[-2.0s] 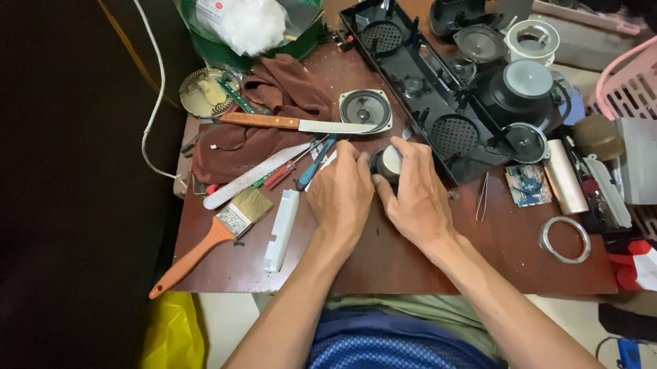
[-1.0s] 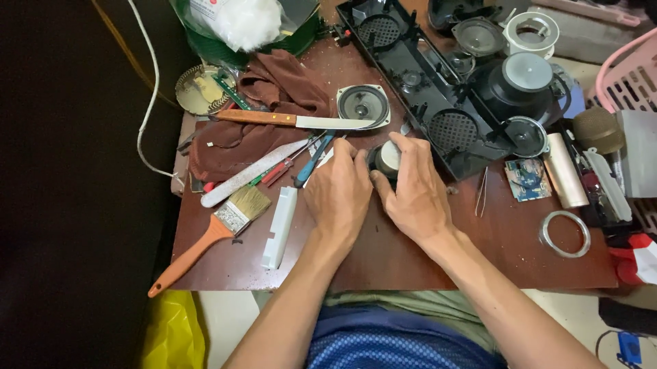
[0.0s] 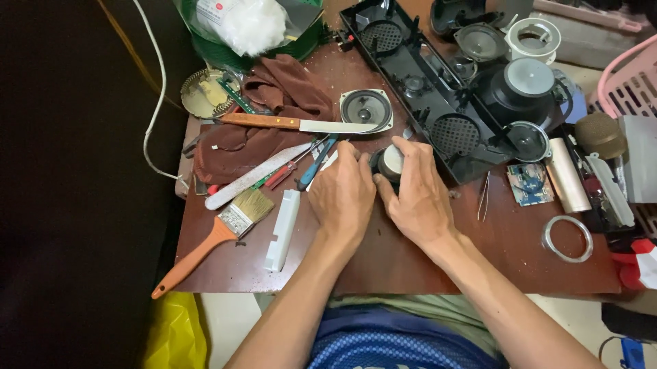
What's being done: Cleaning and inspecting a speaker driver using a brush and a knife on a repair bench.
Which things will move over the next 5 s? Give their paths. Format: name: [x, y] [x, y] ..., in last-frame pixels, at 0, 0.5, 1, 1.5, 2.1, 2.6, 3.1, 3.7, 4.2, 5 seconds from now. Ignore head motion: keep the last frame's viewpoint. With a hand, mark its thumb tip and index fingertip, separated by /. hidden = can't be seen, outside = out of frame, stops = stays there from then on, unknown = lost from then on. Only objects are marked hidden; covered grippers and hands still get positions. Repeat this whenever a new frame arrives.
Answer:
wooden-handled knife: [300, 124] [300, 124] [300, 124] [297, 124] [294, 145] [302, 147] [300, 151] [301, 159] [299, 167] [300, 168]
small black speaker driver with silver magnet: [389, 162] [389, 162] [399, 173] stops
left hand: [365, 161]/[355, 164] [364, 160]/[354, 164] [349, 181]/[338, 182] [333, 143]/[325, 129] [357, 162]/[362, 162] [370, 159]/[360, 168] [364, 160]/[359, 170] [369, 165]/[363, 174] stops
right hand: [378, 177]/[396, 139] [379, 177]/[396, 139] [388, 186]/[407, 147] [390, 185]/[407, 147] [386, 187]/[404, 153] stops

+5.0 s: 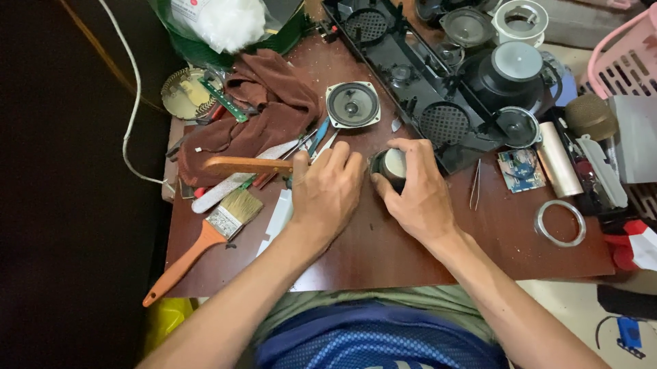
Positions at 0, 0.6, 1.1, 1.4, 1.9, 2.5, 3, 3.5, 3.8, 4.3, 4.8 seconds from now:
wooden-handled knife: [287, 166] [287, 166] [284, 164] [283, 173] [294, 162] [299, 151] [299, 140] [311, 132] [314, 131] [321, 122] [321, 122]
left hand: [358, 162]/[350, 173] [358, 158]/[350, 170] [361, 161]/[350, 169] [365, 175]/[356, 175] [366, 176]/[371, 167] [353, 150]/[356, 147] [362, 156]/[361, 148] [359, 157]/[357, 163] [361, 162]/[356, 168] stops
right hand: [375, 177]/[391, 145] [375, 177]/[390, 144] [374, 178]/[389, 141] [373, 178]/[381, 180] [379, 183]/[383, 186] [381, 174]/[409, 132] [383, 171]/[398, 136] [381, 174]/[391, 144] [380, 175]/[390, 146] [378, 177]/[387, 148] [378, 178]/[386, 150]

